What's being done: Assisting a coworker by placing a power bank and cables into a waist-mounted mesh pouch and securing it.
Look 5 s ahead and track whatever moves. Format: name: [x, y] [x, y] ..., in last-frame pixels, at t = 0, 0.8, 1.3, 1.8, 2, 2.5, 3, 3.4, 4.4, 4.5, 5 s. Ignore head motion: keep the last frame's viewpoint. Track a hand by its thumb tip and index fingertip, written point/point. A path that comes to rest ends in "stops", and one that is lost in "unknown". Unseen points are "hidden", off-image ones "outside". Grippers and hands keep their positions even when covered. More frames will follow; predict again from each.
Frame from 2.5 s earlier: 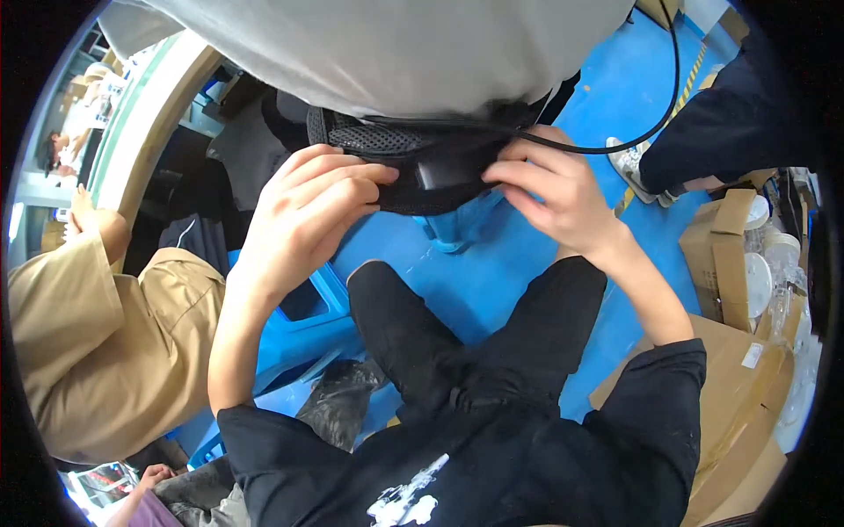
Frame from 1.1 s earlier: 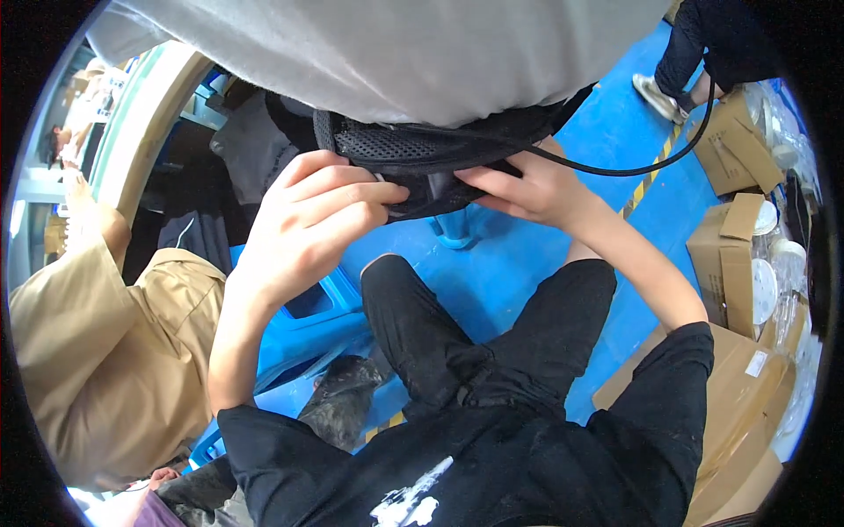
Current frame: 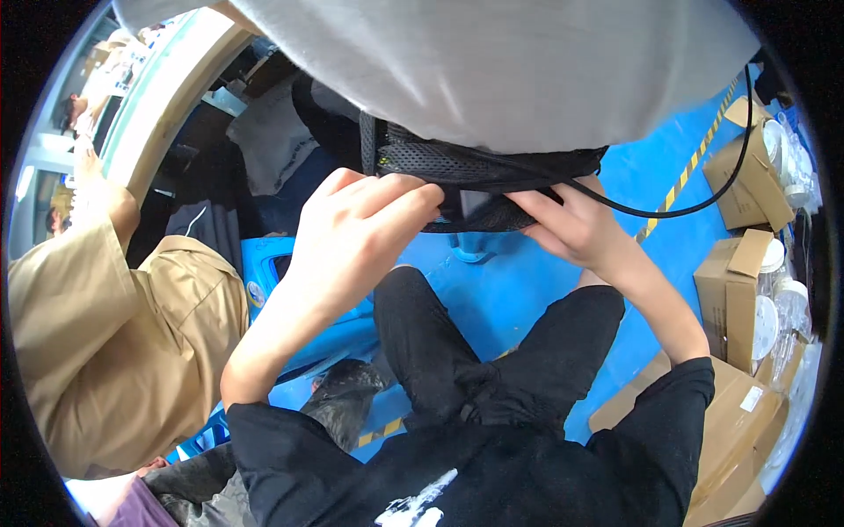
dark gray power bank: [472, 206] [475, 205] [477, 200] [485, 205] [489, 202] [487, 214] [504, 206] [512, 199] [496, 207] [491, 208] [477, 212]
short white cable: hidden hidden [427, 199] [411, 184] [420, 180] [433, 189] [440, 181] [454, 174] hidden hidden hidden
left hand: [429, 226]/[429, 199] [420, 225]/[430, 203] [431, 222]/[435, 187] [411, 233]/[421, 209] [423, 231]/[434, 206] [436, 234]/[449, 216] [377, 172]/[367, 135] [393, 160]/[387, 119] [455, 226]/[444, 213] [458, 226]/[443, 216] [453, 220]/[439, 215]
right hand: [524, 220]/[498, 192] [532, 216]/[505, 193] [536, 221]/[510, 187] [554, 228]/[530, 190] [551, 227]/[534, 190] [504, 223]/[506, 178] [509, 217]/[517, 167] [507, 212]/[519, 159] [509, 216]/[510, 175] [504, 218]/[507, 177] [492, 222]/[493, 189]

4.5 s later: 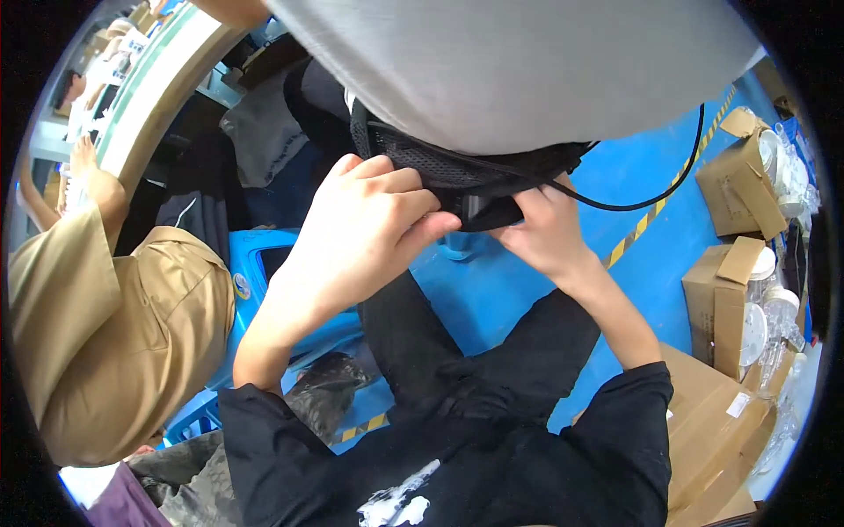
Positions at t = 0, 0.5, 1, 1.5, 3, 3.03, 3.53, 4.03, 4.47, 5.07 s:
black mesh pouch: [464, 177] [463, 185] [460, 183] [461, 178] [474, 130] [474, 128] [475, 133] [473, 155] [442, 54] [550, 182]
left hand: [438, 224]/[422, 214] [433, 217]/[419, 213] [457, 291]/[448, 230] [504, 468]/[476, 457] [445, 194]/[434, 185] [444, 194]/[432, 186] [455, 192]/[447, 181] [410, 164]/[368, 140] [503, 102]/[426, 57] [509, 183]/[523, 150]
right hand: [486, 216]/[490, 176] [474, 220]/[475, 187] [474, 219]/[477, 179] [481, 214]/[487, 176] [465, 177]/[479, 153] [463, 177]/[478, 153] [466, 181]/[486, 148] [469, 197]/[486, 150] [532, 169]/[546, 121] [544, 187]/[573, 132]

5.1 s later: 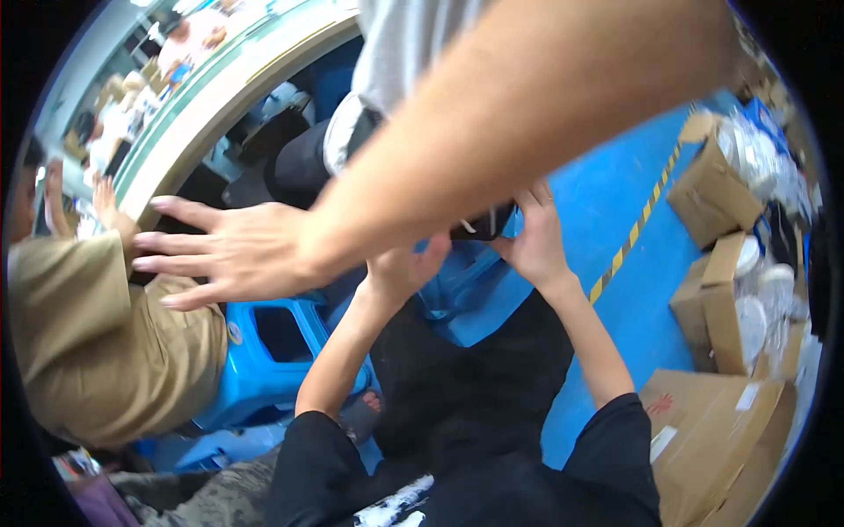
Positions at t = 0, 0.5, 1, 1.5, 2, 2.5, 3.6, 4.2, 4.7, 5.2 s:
black mesh pouch: [481, 221] [503, 207] [451, 217] [408, 195] [408, 209] [413, 214] [420, 198] [436, 203] [446, 205] [446, 208]
left hand: [443, 227]/[438, 194] [456, 243]/[445, 217] [447, 254]/[456, 209] [421, 230]/[438, 195] [394, 259]/[389, 222] [408, 259]/[412, 249] [422, 233]/[427, 201] [407, 253]/[435, 219] [380, 198]/[374, 168] [379, 228]/[383, 187]
right hand: [487, 230]/[500, 176] [523, 179]/[518, 165] [513, 260]/[509, 266] [434, 251]/[431, 282] [416, 251]/[422, 279] [437, 252]/[427, 230] [460, 185]/[462, 165] [510, 222]/[490, 195] [521, 185]/[494, 163] [493, 211]/[490, 166]

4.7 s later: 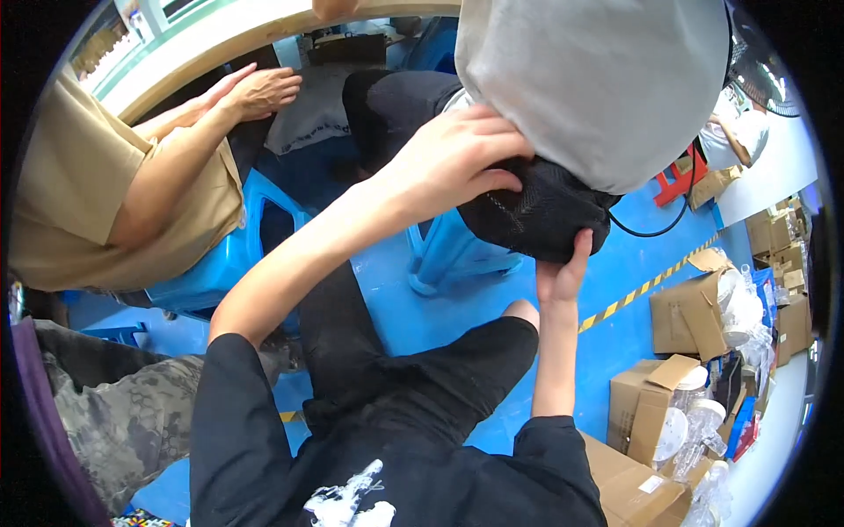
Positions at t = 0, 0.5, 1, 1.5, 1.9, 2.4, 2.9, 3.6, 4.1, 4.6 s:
left hand: [513, 177]/[527, 153] [507, 202]/[532, 173] [501, 177]/[518, 160] [492, 177]/[501, 164] [512, 204]/[527, 175] [515, 196]/[525, 175] [509, 198]/[517, 179] [514, 190]/[518, 141] [479, 177]/[465, 131] [478, 162]/[477, 110]
right hand: [591, 230]/[572, 198] [566, 237]/[573, 200] [571, 226]/[575, 196] [564, 226]/[573, 197] [567, 239]/[587, 211] [572, 233]/[575, 209] [544, 232]/[565, 205] [561, 246]/[557, 222] [556, 246]/[558, 221] [543, 241]/[552, 215]

